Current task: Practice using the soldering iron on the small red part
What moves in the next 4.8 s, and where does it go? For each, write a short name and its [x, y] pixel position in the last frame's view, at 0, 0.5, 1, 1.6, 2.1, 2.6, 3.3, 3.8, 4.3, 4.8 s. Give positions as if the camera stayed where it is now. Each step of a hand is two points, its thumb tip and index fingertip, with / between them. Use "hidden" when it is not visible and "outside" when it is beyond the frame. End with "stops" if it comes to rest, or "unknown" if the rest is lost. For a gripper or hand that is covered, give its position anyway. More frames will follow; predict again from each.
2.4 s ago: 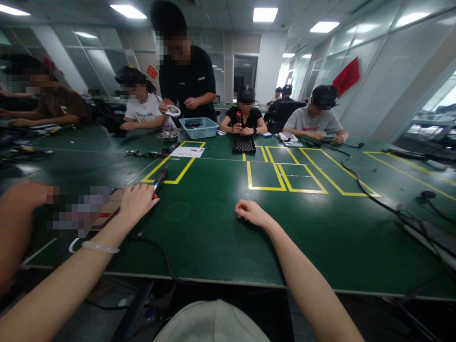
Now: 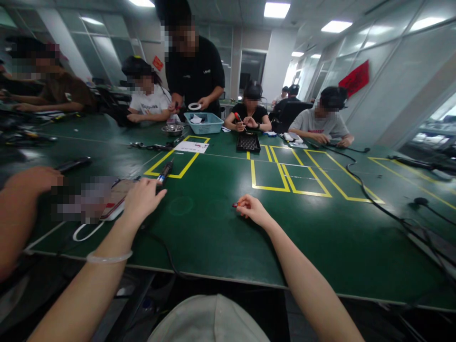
black corded soldering iron / driver tool: [162, 179] [180, 183] [197, 188] [234, 191] [235, 191] [236, 192] [238, 191] [230, 188] [179, 180] [171, 177]
right hand: [237, 209]/[239, 205] [236, 210]/[239, 205] [239, 208]/[241, 203] [242, 207]/[243, 204] [240, 207]/[242, 205] [240, 206]/[240, 205] [246, 204]/[242, 202] stops

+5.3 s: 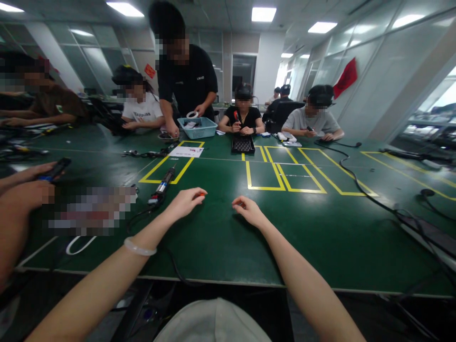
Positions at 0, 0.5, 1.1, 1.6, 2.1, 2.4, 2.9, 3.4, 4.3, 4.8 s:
black corded soldering iron / driver tool: [161, 188] [161, 188] [161, 188] [161, 188] [161, 188] [161, 188] [161, 188] [161, 188] [216, 192] [228, 195]
small red part: [202, 197] [231, 206] [229, 211] [229, 211] [230, 211] [230, 211] [229, 211] [230, 212] [235, 204] [235, 209]
left hand: [203, 197]/[206, 194] [231, 209]/[234, 206] [229, 214]/[233, 206] [230, 215]/[232, 212] [230, 214]/[232, 212] [230, 215]/[232, 212] [224, 206]/[227, 205] [157, 205]/[146, 207] [227, 214]/[222, 217] [232, 221]/[226, 225]

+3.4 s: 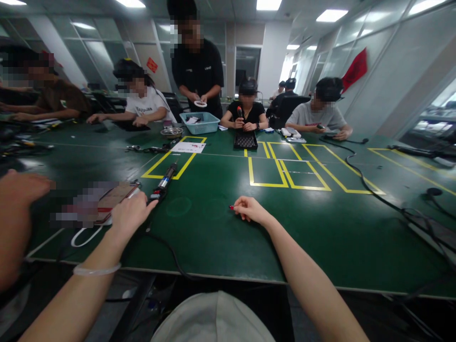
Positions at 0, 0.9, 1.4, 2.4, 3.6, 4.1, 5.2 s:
black corded soldering iron / driver tool: [163, 183] [218, 188] [230, 191] [228, 189] [172, 177] [168, 177] [165, 181]
small red part: [232, 208] [237, 201] [237, 205] hidden hidden hidden [233, 204]
left hand: [158, 200]/[148, 202] [229, 210]/[223, 213] [233, 218]/[228, 221] [240, 203]/[236, 192] [174, 190]/[174, 180] [170, 193]/[166, 187] [233, 208]/[236, 206]
right hand: [234, 209]/[235, 208] [239, 205]/[239, 201] [239, 209]/[240, 206] [244, 204]/[237, 205] [242, 202]/[238, 202] [241, 202]/[238, 203] [234, 202]/[237, 208]

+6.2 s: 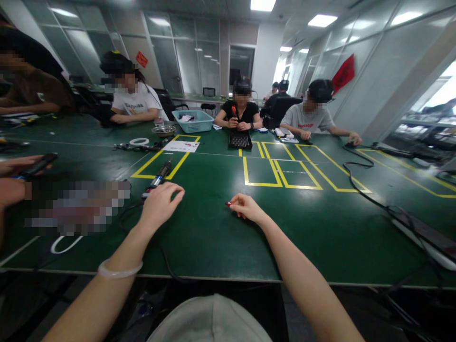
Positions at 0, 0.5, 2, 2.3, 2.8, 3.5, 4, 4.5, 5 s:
black corded soldering iron / driver tool: [158, 181] [158, 181] [213, 191] [214, 191] [215, 192] [213, 191] [215, 189] [210, 189] [160, 183]
small red part: [229, 203] [228, 203] [231, 205] [229, 204] [224, 207] [216, 206] hidden hidden hidden
left hand: [183, 192]/[182, 193] [144, 204]/[140, 206] [222, 218]/[218, 220] [222, 218]/[218, 220] [222, 222]/[218, 223] [212, 203]/[209, 207] [228, 205]/[222, 195] [213, 208]/[215, 195] [163, 200]/[165, 188]
right hand: [230, 207]/[232, 204] [230, 208]/[231, 205] [234, 207]/[236, 205] [231, 208]/[232, 205] [226, 209]/[225, 208] stops

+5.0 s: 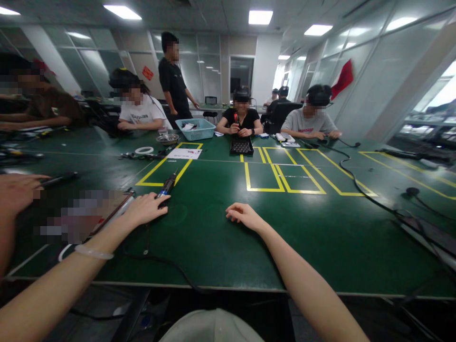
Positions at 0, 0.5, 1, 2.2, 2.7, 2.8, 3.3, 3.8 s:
black corded soldering iron / driver tool: [164, 191] [155, 192] [154, 195] [154, 195] [156, 195] [159, 195] [191, 195] [221, 198]
small red part: hidden [152, 208] [177, 203] [225, 218] [224, 217] [225, 216] [226, 211] [230, 214]
left hand: [167, 207]/[169, 196] [155, 210]/[151, 206] [179, 204]/[178, 204] [154, 211]/[144, 206] [155, 217]/[145, 225] [162, 214]/[154, 221] [197, 217]/[190, 220] [226, 225]/[218, 227]

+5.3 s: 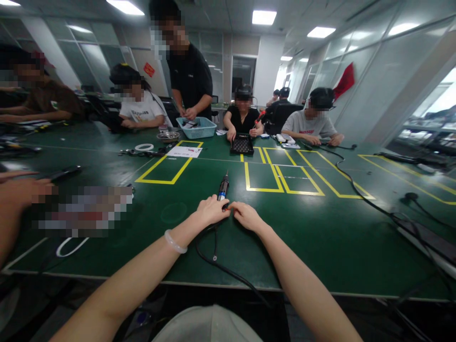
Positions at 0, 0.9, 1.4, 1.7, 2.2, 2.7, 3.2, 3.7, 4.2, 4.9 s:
black corded soldering iron / driver tool: [222, 193] [161, 189] [157, 189] [158, 190] [158, 190] [158, 190] [158, 190] [157, 194] [164, 192] [220, 198]
small red part: hidden hidden hidden [186, 199] [207, 205] [228, 210] [229, 208] [230, 206] [229, 207] [233, 209]
left hand: [231, 211]/[228, 202] [164, 205]/[166, 194] [157, 200]/[151, 201] [189, 194]/[188, 196] [231, 203]/[235, 196] [230, 203]/[233, 196] [171, 201]/[168, 198] [151, 215]/[142, 223] [170, 213]/[164, 217] [224, 222]/[217, 223]
right hand: [236, 212]/[228, 211] [235, 211]/[230, 208] [234, 212]/[230, 209] [232, 211]/[228, 210] [225, 215]/[226, 213] [226, 215]/[228, 211] [230, 211]/[232, 208] [230, 210]/[232, 207] [229, 210]/[230, 208] [233, 207]/[236, 216]

